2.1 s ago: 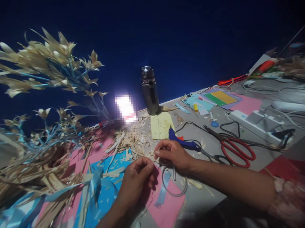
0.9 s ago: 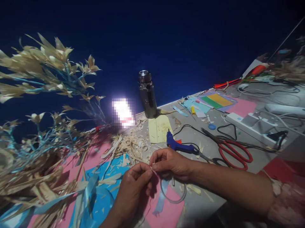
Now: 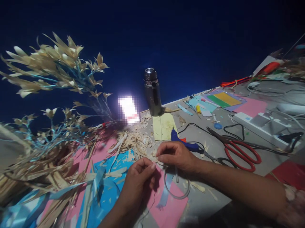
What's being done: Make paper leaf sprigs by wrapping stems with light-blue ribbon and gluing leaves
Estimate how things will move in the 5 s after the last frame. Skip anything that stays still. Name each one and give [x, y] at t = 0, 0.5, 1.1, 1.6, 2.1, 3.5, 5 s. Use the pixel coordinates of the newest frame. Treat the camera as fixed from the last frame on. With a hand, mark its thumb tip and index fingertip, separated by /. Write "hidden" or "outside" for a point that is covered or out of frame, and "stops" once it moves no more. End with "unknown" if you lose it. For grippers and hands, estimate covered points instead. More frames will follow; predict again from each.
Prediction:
left hand: [157, 164]/[152, 172] [158, 167]/[154, 174] [158, 165]/[160, 171] [162, 170]/[160, 169] [163, 171]/[160, 174] [158, 167]/[154, 169] [161, 168]/[156, 172]
right hand: [157, 160]/[158, 157] [159, 152]/[162, 153] [156, 161]/[158, 160] [156, 159]/[159, 159] [157, 158]/[160, 159] [156, 166]/[153, 166] [156, 166]/[155, 162]

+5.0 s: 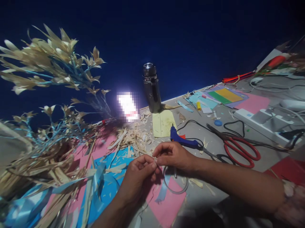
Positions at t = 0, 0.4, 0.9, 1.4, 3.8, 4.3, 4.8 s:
thin wire stem with husk tip: [156, 161] [156, 161] [154, 164] [155, 165] hidden hidden [116, 153]
small dried husk leaf: hidden hidden hidden hidden hidden [144, 114] [136, 115]
left hand: [160, 164]/[155, 168] [161, 166]/[154, 170] [161, 169]/[155, 170] [157, 171]/[156, 175] unknown
right hand: [154, 162]/[154, 159] [154, 164]/[153, 160] [154, 166]/[154, 164] [153, 168]/[154, 167] [149, 116]/[153, 118] [140, 115]/[142, 113] [132, 115]/[141, 118]

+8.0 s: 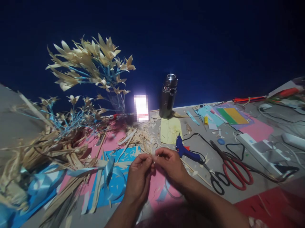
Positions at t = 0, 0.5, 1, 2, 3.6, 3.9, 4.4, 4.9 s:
blue hot glue gun: [184, 151] [184, 151] [181, 149] [195, 141] [189, 150] [191, 150] [183, 151] [191, 154]
thin wire stem with husk tip: [153, 158] [152, 161] [153, 143] [162, 133] [163, 131] [163, 131] [165, 132] [177, 141]
small dried husk leaf: [154, 156] [153, 161] [155, 144] [164, 135] [165, 133] [165, 133] [168, 134] [178, 140]
left hand: [152, 158]/[149, 159] [155, 161]/[149, 164] [155, 140]/[150, 142] [164, 130]/[161, 131] [164, 128]/[161, 131] [165, 128]/[161, 131] [168, 129]/[163, 133] [178, 138]/[176, 142]
right hand: [152, 158]/[154, 158] [158, 169]/[151, 154] [187, 155]/[186, 145] [200, 150]/[194, 142] [193, 162]/[188, 162] [196, 163]/[188, 163] [189, 156]/[185, 149] [178, 143]/[180, 146]

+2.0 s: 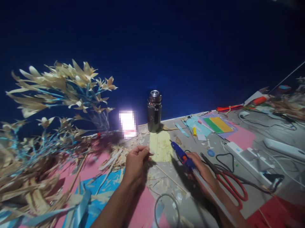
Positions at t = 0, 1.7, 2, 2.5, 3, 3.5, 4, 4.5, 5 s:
blue hot glue gun: [183, 158] [175, 173] [176, 174] [172, 172] [171, 184] stops
thin wire stem with husk tip: [149, 153] [148, 151] [149, 151] [150, 153] [162, 162] [167, 168] [164, 171] [162, 168] [162, 167]
small dried husk leaf: [151, 154] [151, 153] [151, 153] [153, 155] [164, 160] [168, 163] [165, 166] stops
left hand: [151, 148]/[148, 150] [150, 147]/[146, 150] [151, 148]/[147, 150] [152, 150]/[148, 154] [164, 159]/[162, 163] [167, 170]/[164, 169] [163, 168]/[157, 163] [164, 168]/[161, 169] [162, 166]/[159, 169]
right hand: [189, 169]/[182, 160] [181, 186]/[178, 184] [184, 188]/[178, 186] [181, 175]/[176, 167] [164, 165]/[167, 167] [170, 156]/[170, 160] [167, 160]/[167, 164] [165, 161]/[166, 166] [165, 165]/[164, 163]

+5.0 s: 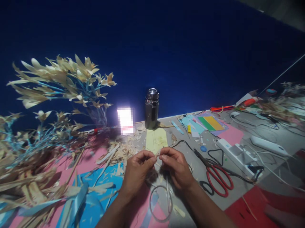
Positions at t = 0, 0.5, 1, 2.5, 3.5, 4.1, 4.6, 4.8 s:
thin wire stem with husk tip: [158, 158] [160, 159] [166, 153] [148, 177] [148, 180] stops
small dried husk leaf: [159, 156] [161, 156] [167, 150] [150, 172] [149, 176] [148, 177] stops
left hand: [158, 158]/[155, 161] [160, 161]/[157, 162] [135, 169]/[132, 174] [147, 179]/[145, 181] [142, 182]/[145, 186] [141, 183]/[144, 191] stops
right hand: [161, 156]/[160, 155] [162, 154]/[163, 158] [169, 149]/[169, 153] [150, 167]/[153, 170] [149, 176]/[151, 180] [149, 184]/[149, 181] [152, 183]/[150, 180] [149, 185]/[149, 182]

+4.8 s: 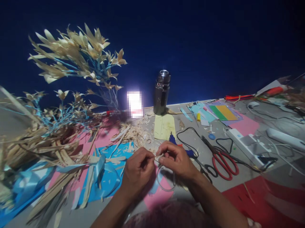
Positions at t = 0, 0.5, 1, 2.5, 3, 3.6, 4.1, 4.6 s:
thin wire stem with husk tip: [156, 156] [156, 156] [158, 158] [153, 152] [154, 154] [152, 152] [153, 154] [140, 149]
small dried husk leaf: [158, 155] [158, 155] [160, 156] [155, 151] [156, 152] [155, 151] [155, 153] [142, 150]
left hand: [151, 158]/[153, 166] [150, 158]/[153, 164] [153, 159]/[157, 164] [150, 156]/[152, 158] [150, 153]/[152, 155] [148, 153]/[148, 156] [152, 156]/[150, 161] [139, 148]/[138, 153]
right hand: [158, 159]/[158, 158] [161, 155]/[160, 156] [160, 154]/[162, 157] [157, 152]/[158, 154] [158, 150]/[160, 153] [158, 149]/[160, 153] [158, 151]/[156, 154] [156, 119]/[156, 122]

